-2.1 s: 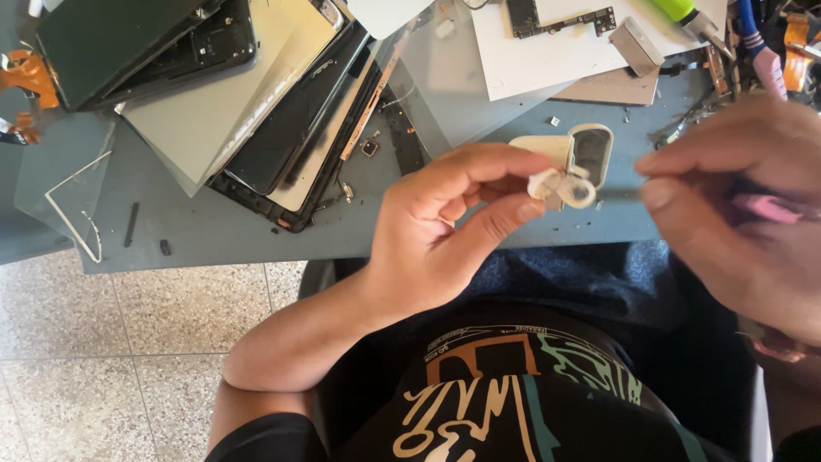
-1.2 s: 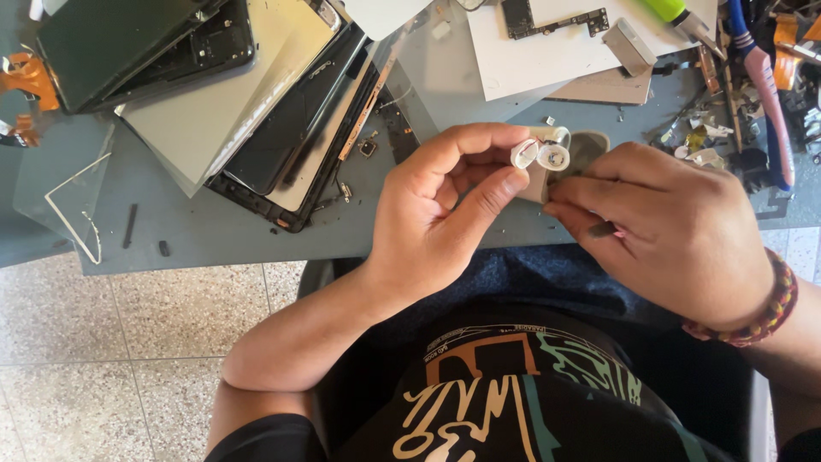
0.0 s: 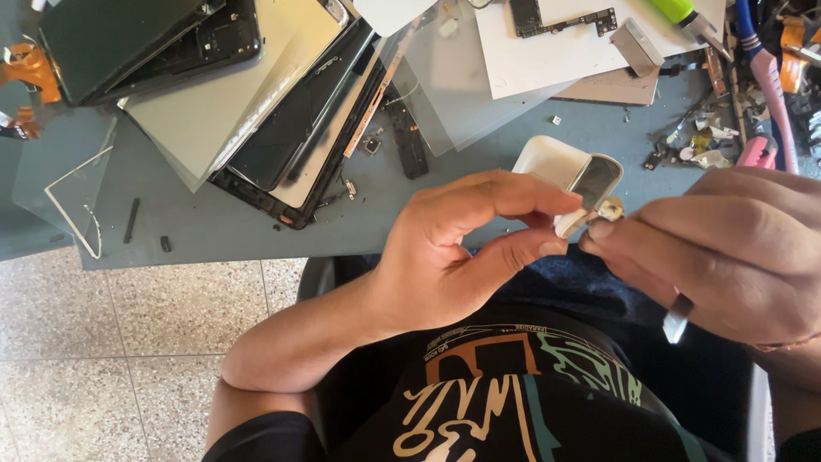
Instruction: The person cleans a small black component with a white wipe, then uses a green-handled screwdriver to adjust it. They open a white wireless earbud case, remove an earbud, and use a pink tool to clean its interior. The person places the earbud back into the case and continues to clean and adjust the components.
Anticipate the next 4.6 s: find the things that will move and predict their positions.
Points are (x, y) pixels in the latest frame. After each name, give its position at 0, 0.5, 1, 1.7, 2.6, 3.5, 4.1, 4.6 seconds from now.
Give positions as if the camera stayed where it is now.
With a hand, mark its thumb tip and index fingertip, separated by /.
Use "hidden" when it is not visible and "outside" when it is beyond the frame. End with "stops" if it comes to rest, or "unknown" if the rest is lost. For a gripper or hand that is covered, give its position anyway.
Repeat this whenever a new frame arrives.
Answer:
white wireless earbud: (586, 217) (596, 236) (596, 238) (583, 223) (583, 218) (589, 223) (589, 226) (577, 220)
pink utility knife: (718, 234) (732, 247) (727, 248) (718, 222) (717, 226) (749, 266) (740, 243) (710, 275)
left hand: (553, 249)/(562, 211) (551, 261)/(574, 230) (552, 262)/(573, 233) (548, 251)/(563, 222) (548, 254)/(565, 214) (551, 256)/(564, 220) (555, 252)/(567, 215) (553, 249)/(561, 212)
right hand: (594, 261)/(603, 232) (606, 286)/(601, 264) (615, 294)/(594, 275) (594, 271)/(583, 236) (601, 266)/(593, 236) (626, 273)/(628, 220) (620, 230)/(625, 198) (589, 252)/(611, 211)

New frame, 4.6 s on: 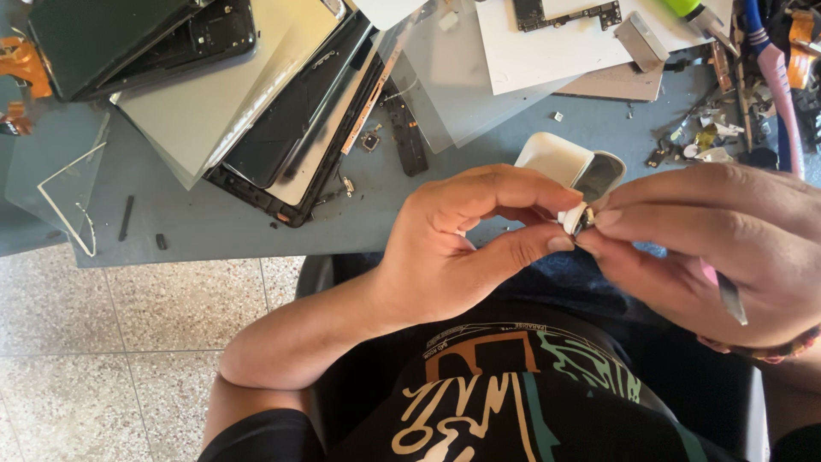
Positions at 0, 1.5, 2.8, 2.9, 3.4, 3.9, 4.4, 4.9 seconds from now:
white wireless earbud: (579, 218) (577, 209) (636, 194) (628, 195) (592, 198) (589, 197) (575, 194) (574, 183)
white earbud charging case: (570, 169) (570, 169) (573, 180) (581, 178) (584, 177) (584, 176) (585, 174) (583, 164)
pink utility knife: (713, 275) (708, 258) (745, 256) (724, 261) (695, 231) (707, 228) (695, 221) (670, 234)
left hand: (553, 247)/(562, 210) (558, 245)/(566, 199) (565, 246)/(593, 159) (567, 226)/(591, 146) (574, 242)/(574, 140) (575, 241)/(581, 131) (574, 237)/(573, 132) (565, 229)/(582, 137)
right hand: (590, 250)/(613, 209) (601, 223)/(602, 198) (647, 204)/(669, 189) (641, 211)/(659, 197) (596, 226)/(614, 215) (600, 226)/(618, 213) (593, 210)/(609, 205) (598, 195)/(608, 180)

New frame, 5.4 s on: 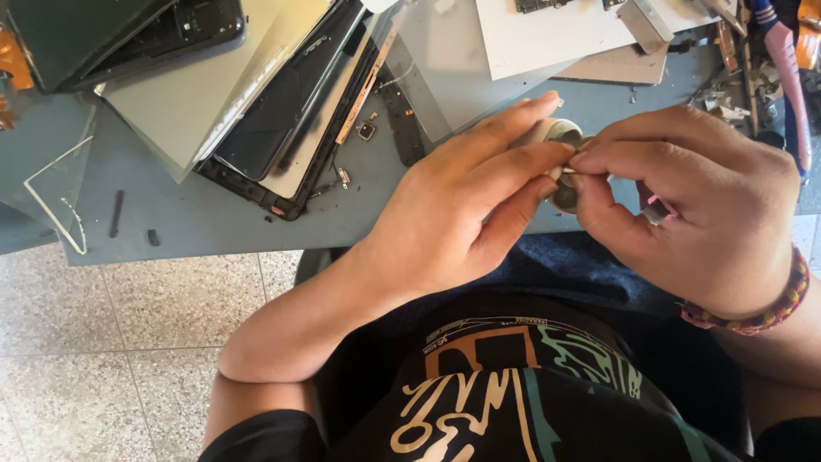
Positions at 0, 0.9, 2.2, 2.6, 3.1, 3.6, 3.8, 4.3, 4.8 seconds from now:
white wireless earbud: (561, 173) (547, 157) (546, 155) (550, 151) (550, 145) (547, 158) (542, 158) (550, 151) (547, 148)
white earbud charging case: (564, 157) (565, 148) (559, 142) (565, 141) (564, 139) (568, 138) (567, 144) (566, 139) (560, 139)
pink utility knife: (658, 208) (638, 211) (640, 176) (651, 194) (611, 187) (626, 193) (634, 220) (661, 199) (656, 195)
left hand: (545, 184)/(554, 153) (525, 163)/(533, 144) (543, 185)/(533, 111) (547, 183)/(552, 97) (544, 187)/(547, 93) (542, 185)/(554, 127) (534, 184)/(543, 126) (525, 179)/(532, 154) (531, 167)/(538, 146)
right hand: (579, 168)/(591, 154) (553, 197)/(584, 145) (567, 142)/(590, 125) (577, 156)/(593, 138) (568, 146)/(577, 127) (582, 159)/(584, 136) (574, 181)/(579, 163) (563, 181)/(550, 169) (565, 185)/(548, 179)

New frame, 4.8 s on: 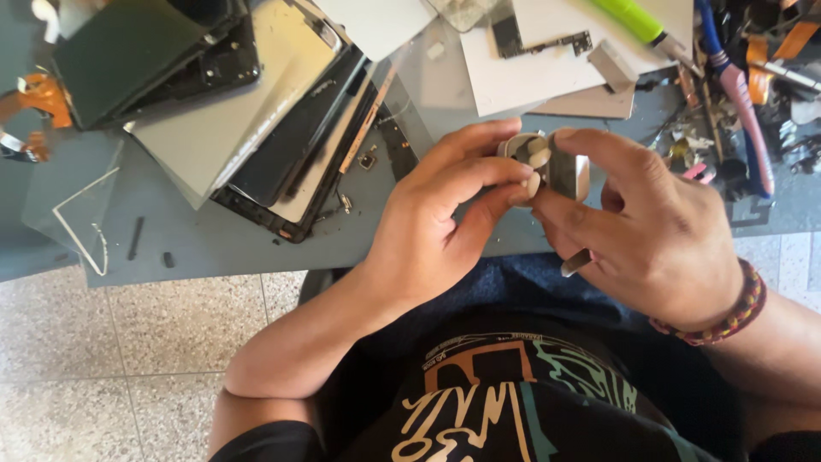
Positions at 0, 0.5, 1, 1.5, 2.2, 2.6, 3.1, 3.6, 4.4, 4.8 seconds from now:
pink utility knife: (635, 217) (627, 219) (585, 228) (596, 228) (609, 239) (629, 226) (624, 228) (621, 226) (578, 238) (586, 231)
right hand: (552, 207)/(536, 202) (535, 215)/(532, 188) (534, 218)/(541, 199) (544, 210)/(551, 190) (548, 219)/(557, 189) (552, 222)/(536, 202) (541, 216)/(533, 198) (546, 218)/(535, 202) (529, 219)/(534, 198) (541, 226)/(544, 210)

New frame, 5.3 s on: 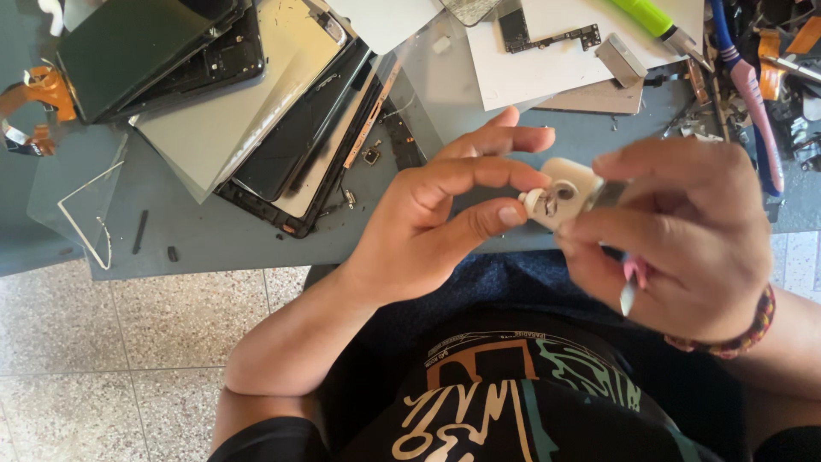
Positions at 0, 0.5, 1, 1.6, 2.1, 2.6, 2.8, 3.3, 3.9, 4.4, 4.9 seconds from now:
white wireless earbud: (545, 199) (555, 213) (555, 211) (568, 219) (566, 223) (563, 225) (565, 224) (561, 222) (555, 229) (553, 219) (564, 223)
pink utility knife: (635, 267) (660, 241) (657, 234) (668, 243) (661, 272) (661, 266) (662, 266) (655, 263) (652, 248) (643, 252) (664, 273)
left hand: (521, 223)/(537, 206) (532, 244)/(546, 223) (534, 236)/(547, 215) (530, 236)/(554, 219) (531, 235)/(559, 218) (532, 234)/(559, 220) (531, 236)/(559, 218) (537, 240)/(557, 218) (555, 268)/(556, 219) (531, 235)/(542, 199) (544, 257)/(552, 205)
right hand: (559, 231)/(570, 218) (573, 239)/(569, 224) (564, 235)/(552, 225) (580, 245)/(574, 232) (576, 251)/(601, 220) (582, 237)/(599, 213) (577, 239)/(597, 213) (571, 237)/(580, 222) (565, 243)/(592, 200) (556, 247)/(579, 194) (573, 246)/(614, 224)

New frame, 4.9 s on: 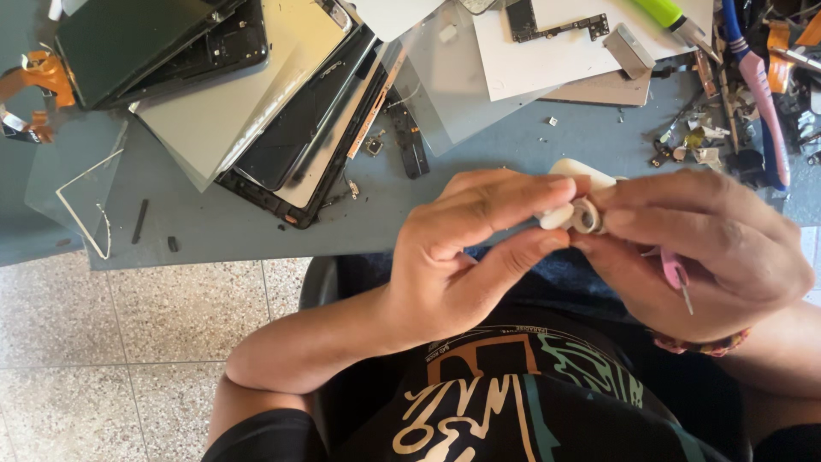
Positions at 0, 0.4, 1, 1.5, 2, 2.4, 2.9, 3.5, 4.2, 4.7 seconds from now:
white wireless earbud: (571, 216) (563, 236) (578, 227) (580, 235) (578, 236) (583, 242) (586, 246) (587, 248) (584, 241) (613, 227)
white earbud charging case: (582, 186) (582, 186) (582, 186) (582, 186) (582, 186) (582, 186) (582, 186) (582, 186) (582, 186) (557, 217)
pink utility knife: (671, 266) (657, 267) (679, 265) (687, 265) (688, 273) (685, 279) (680, 286) (694, 282) (694, 288) (748, 247)
left hand: (550, 249)/(559, 196) (549, 265)/(557, 225) (565, 259)/(578, 212) (566, 257)/(575, 215) (558, 254)/(566, 211) (564, 256)/(574, 215) (570, 265)/(581, 221) (573, 270)/(577, 222) (573, 258)/(580, 220) (584, 282)/(568, 156)
right hand: (578, 239)/(621, 216) (577, 266)/(591, 247) (594, 251)/(605, 243) (587, 258)/(620, 249) (587, 272)/(603, 272) (590, 277)/(605, 282) (588, 275)/(598, 295) (598, 276)/(613, 273) (599, 269)/(612, 264) (630, 257)/(626, 218)

